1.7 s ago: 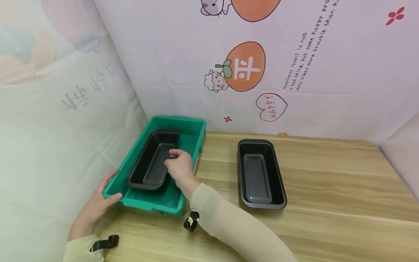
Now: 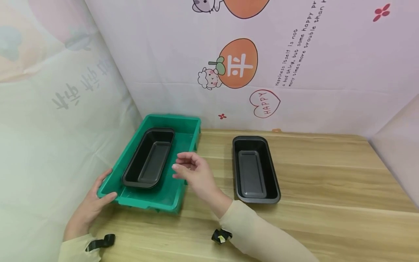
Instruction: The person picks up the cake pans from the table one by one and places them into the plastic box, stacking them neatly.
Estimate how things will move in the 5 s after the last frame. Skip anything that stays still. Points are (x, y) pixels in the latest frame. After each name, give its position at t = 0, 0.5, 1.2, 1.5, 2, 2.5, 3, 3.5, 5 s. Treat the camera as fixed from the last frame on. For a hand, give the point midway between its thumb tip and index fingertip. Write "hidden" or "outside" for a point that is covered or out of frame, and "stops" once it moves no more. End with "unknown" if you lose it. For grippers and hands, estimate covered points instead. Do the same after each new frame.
right hand: (179, 162) (229, 166) (274, 159) (282, 162) (281, 168) (278, 172) (275, 173) (275, 172) (276, 167)

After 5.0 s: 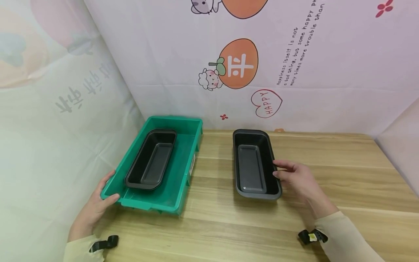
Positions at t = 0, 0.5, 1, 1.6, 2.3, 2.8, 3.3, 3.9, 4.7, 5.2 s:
dark metal loaf pan: (256, 164) (255, 162) (254, 160) (251, 157) (247, 154) (243, 152) (239, 151) (234, 149) (222, 148) (213, 148)
right hand: (278, 167) (277, 166) (276, 164) (274, 161) (270, 159) (266, 157) (262, 156) (257, 156) (246, 154) (238, 154)

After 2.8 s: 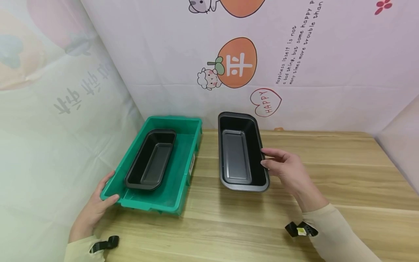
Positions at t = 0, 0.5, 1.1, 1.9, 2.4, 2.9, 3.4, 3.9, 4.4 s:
dark metal loaf pan: (242, 151) (239, 151) (233, 149) (221, 147) (213, 147) (205, 148) (198, 149) (190, 149) (185, 150)
right hand: (265, 156) (261, 156) (257, 155) (245, 154) (237, 154) (230, 154) (223, 156) (216, 157) (210, 158)

